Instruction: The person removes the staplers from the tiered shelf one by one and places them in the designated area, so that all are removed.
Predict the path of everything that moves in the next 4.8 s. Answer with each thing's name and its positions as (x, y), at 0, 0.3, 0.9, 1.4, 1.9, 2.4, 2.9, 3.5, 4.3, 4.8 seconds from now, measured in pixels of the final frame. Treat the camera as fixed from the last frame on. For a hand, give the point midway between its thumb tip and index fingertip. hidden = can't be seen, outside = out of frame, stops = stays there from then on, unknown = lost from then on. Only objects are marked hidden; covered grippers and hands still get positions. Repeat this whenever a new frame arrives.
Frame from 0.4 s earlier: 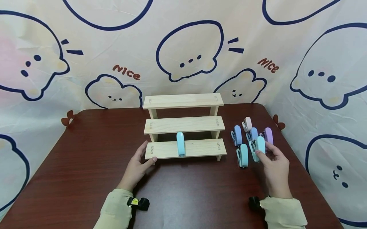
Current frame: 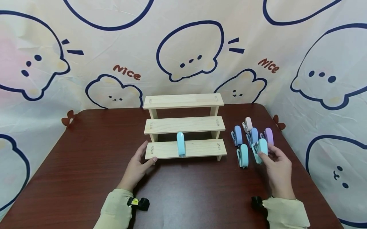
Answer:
mint green mini stapler: (260, 150) (260, 151) (260, 154) (260, 156) stops
right hand: (259, 146) (259, 147) (259, 150) (258, 152) (256, 154) (261, 148) (261, 146) (242, 142) (212, 144) (202, 144)

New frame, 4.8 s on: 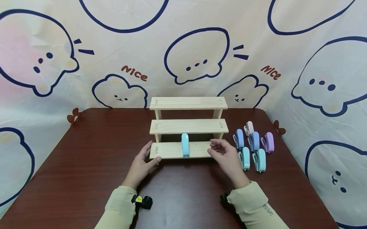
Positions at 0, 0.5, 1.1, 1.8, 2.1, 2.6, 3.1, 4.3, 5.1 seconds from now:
light blue mini stapler: (185, 145) (185, 145) (185, 145) (185, 145) (185, 145) (185, 145) (187, 146) (203, 148) (215, 148)
right hand: (206, 145) (198, 145) (190, 147) (183, 145) (181, 144) (180, 143) (182, 144) (199, 145) (211, 144)

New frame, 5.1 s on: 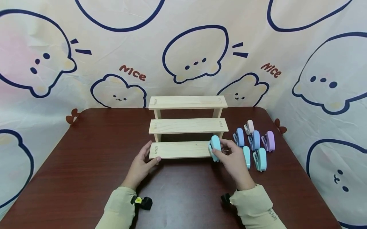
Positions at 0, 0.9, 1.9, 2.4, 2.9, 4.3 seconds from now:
light blue mini stapler: (215, 148) (233, 150) (257, 149) (267, 149) (274, 150) (277, 158)
right hand: (211, 144) (231, 145) (257, 142) (266, 142) (274, 144) (276, 154)

